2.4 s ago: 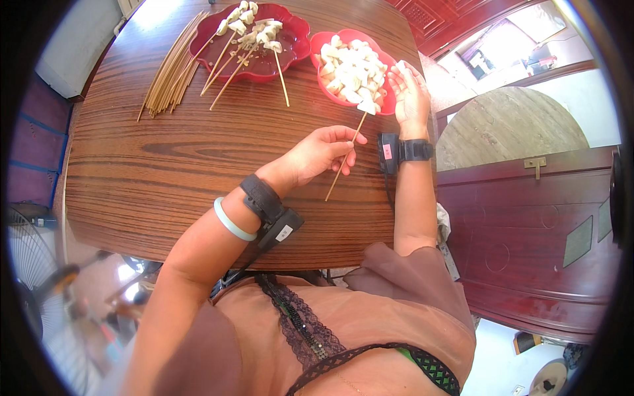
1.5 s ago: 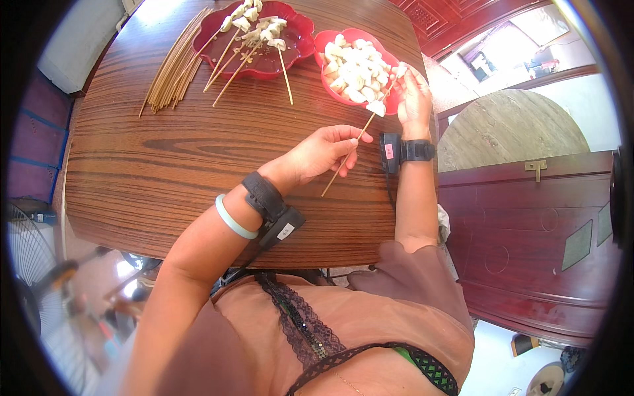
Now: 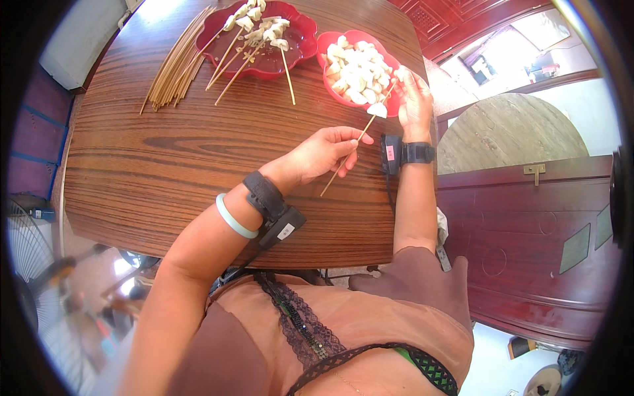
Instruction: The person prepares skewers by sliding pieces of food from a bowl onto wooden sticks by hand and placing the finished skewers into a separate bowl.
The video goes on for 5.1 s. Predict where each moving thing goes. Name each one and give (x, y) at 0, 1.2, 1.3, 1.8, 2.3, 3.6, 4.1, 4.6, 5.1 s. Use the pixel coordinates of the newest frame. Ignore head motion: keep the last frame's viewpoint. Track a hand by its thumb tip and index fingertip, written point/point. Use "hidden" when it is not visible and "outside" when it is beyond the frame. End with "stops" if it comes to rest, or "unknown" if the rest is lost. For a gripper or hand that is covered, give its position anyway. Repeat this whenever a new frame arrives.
wooden skewer: (362, 133) (363, 130) (364, 130) (363, 128) (370, 123) (354, 111) (360, 109) (362, 108) (374, 123)
white food chunk: (377, 110) (377, 107) (378, 106) (375, 104) (385, 98) (357, 94) (362, 95) (371, 95) (392, 103)
white food chunk: (400, 74) (399, 76) (398, 77) (389, 89) (395, 84) (359, 77) (365, 76) (384, 81) (404, 87)
white food chunk: hidden hidden hidden hidden hidden (375, 48) (394, 51) (417, 88) (424, 94)
left hand: (358, 144)/(371, 143) (358, 142)/(372, 140) (359, 142)/(373, 139) (358, 141)/(372, 136) (359, 144)/(371, 141) (355, 134)/(365, 130) (358, 133)/(368, 128) (355, 137)/(367, 132) (358, 150)/(369, 148)
right hand: (407, 74)/(403, 68) (404, 74)/(396, 72) (403, 75)/(395, 74) (388, 83)/(380, 86) (397, 78)/(388, 79) (373, 52)/(369, 47) (387, 49)/(389, 45) (421, 91)/(422, 80) (429, 101)/(430, 91)

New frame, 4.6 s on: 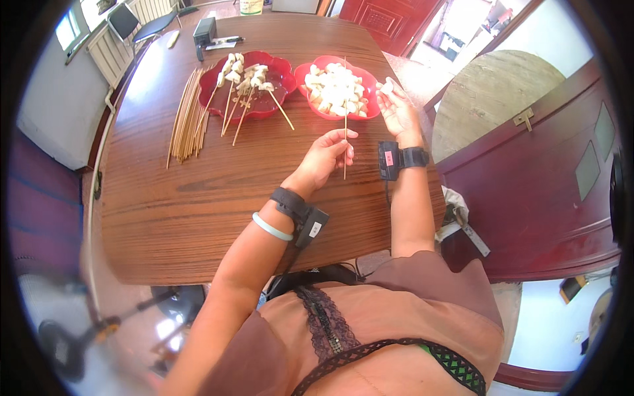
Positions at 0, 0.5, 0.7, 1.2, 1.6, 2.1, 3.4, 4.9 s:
wooden skewer: (346, 119) (359, 127) (363, 132) (371, 142) hidden hidden (363, 136) (363, 135)
white food chunk: (349, 106) (367, 106) (373, 112) (384, 127) hidden hidden (377, 118) (376, 116)
white food chunk: (355, 91) (372, 90) (381, 100) (395, 117) hidden hidden (386, 107) (384, 106)
white food chunk: (385, 87) (393, 90) (398, 92) (406, 97) (405, 95) (402, 92) (395, 92) (390, 93)
left hand: (348, 144)/(356, 137) (353, 153)/(362, 148) (353, 157)/(363, 154) (357, 164)/(365, 164) unknown
right hand: (389, 89)/(387, 79) (399, 94)/(397, 85) (402, 97)/(403, 90) (410, 100)/(407, 95) (407, 99)/(407, 93) (405, 97)/(405, 90) (403, 92)/(393, 86) (397, 92)/(389, 84)

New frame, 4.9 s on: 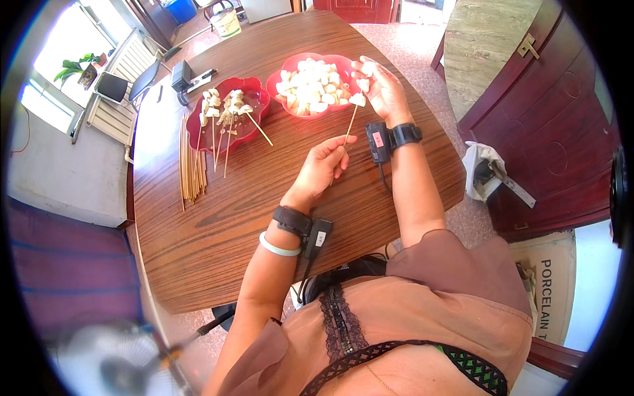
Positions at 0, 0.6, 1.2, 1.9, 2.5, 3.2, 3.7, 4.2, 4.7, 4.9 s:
wooden skewer: (351, 123) (351, 122) (349, 122) (348, 123) (359, 120) (318, 140) (251, 136) (219, 135) stops
white food chunk: (358, 99) (357, 99) (356, 100) (355, 101) (367, 96) (323, 109) (254, 100) (220, 114) stops
white food chunk: (363, 85) (362, 85) (363, 85) (364, 86) (372, 84) (331, 96) (257, 85) (222, 108) hidden hidden
white food chunk: (368, 68) (366, 68) (364, 74) (362, 75) (374, 68) (335, 80) (260, 66) (231, 103) hidden hidden
right hand: (373, 64)/(363, 59) (375, 65)/(363, 65) (368, 69)/(364, 72) (368, 70)/(365, 68) (376, 61)/(372, 65) (338, 65)/(329, 69) (377, 62)/(364, 62) (371, 61)/(359, 63) (359, 70)/(352, 74) (355, 73)/(348, 77)

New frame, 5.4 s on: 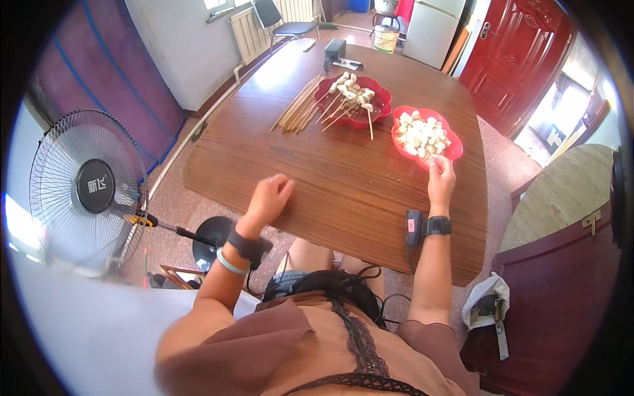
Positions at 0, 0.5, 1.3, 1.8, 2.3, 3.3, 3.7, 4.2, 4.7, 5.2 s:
wooden skewer: hidden hidden hidden (278, 80) (370, 108) (407, 159) (408, 174) (410, 182) stops
white food chunk: hidden hidden hidden hidden hidden (442, 149) (438, 142) (454, 150) stops
left hand: (291, 183)/(286, 186) (284, 106)/(275, 109) (285, 105)/(283, 104) (279, 79)/(278, 82) (362, 91)/(363, 99) (408, 157)/(410, 158) (410, 173)/(413, 175) (410, 182)/(413, 184) (412, 182)/(415, 187) (412, 184)/(415, 189)
right hand: (435, 163)/(435, 157) (443, 167)/(441, 161) (443, 165)/(440, 159) (443, 164)/(441, 159) (412, 164)/(411, 158) (446, 150)/(446, 148) (436, 149)/(438, 144) (459, 151)/(456, 145) (462, 150)/(459, 145) (464, 152)/(462, 146)

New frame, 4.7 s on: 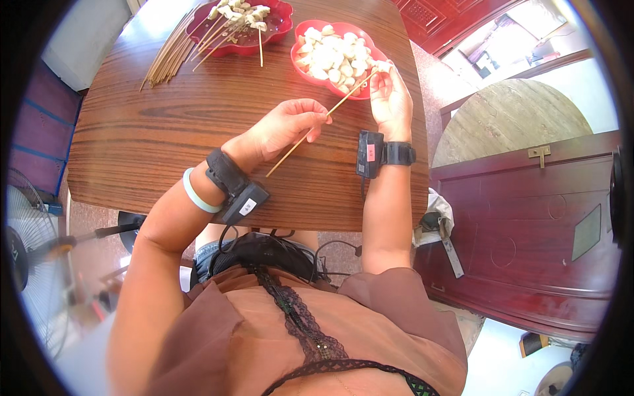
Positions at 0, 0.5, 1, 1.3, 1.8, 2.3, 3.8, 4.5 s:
wooden skewer: (322, 121) (325, 119) (325, 116) (326, 112) (331, 112) (332, 107) (324, 108) (320, 120)
white food chunk: (381, 66) (387, 66) (377, 63) (379, 64) (383, 66) (367, 68) (338, 81) (325, 90)
left hand: (326, 115)/(331, 120) (327, 117)/(332, 122) (328, 115)/(333, 120) (327, 114)/(331, 115) (326, 117)/(331, 126) (325, 116)/(332, 125) (328, 109)/(335, 117) (325, 107)/(333, 104)
right hand: (393, 68)/(388, 62) (396, 70)/(392, 63) (387, 66)/(382, 58) (389, 62)/(377, 55) (392, 64)/(381, 56) (377, 64)/(364, 58) (353, 69)/(348, 69) (329, 84)/(330, 82)

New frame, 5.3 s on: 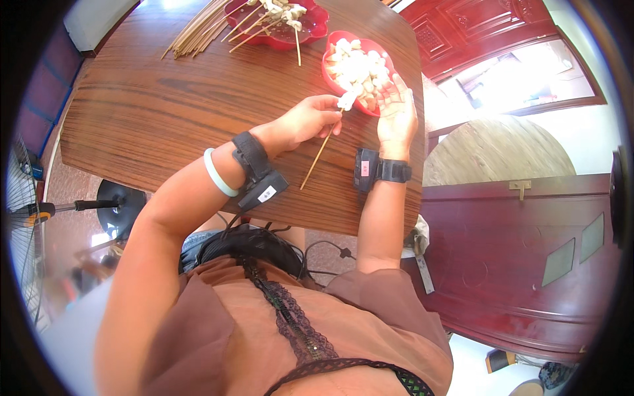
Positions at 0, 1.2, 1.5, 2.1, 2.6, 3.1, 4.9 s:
wooden skewer: (334, 127) (334, 126) (334, 126) (333, 128) (331, 129) (322, 142) (318, 170)
white food chunk: (348, 100) (347, 101) (347, 101) (348, 102) (349, 107) (344, 113) hidden
left hand: (342, 117)/(351, 111) (342, 116)/(350, 111) (342, 116)/(350, 111) (342, 118)/(350, 113) (341, 118)/(350, 119) (337, 125)/(346, 125) (364, 148)/(365, 153)
right hand: (410, 90)/(395, 75) (375, 94)/(381, 84) (378, 91)/(382, 84) (394, 90)/(399, 89) (393, 94)/(396, 89) (370, 101)/(378, 88) (409, 116)/(400, 109)

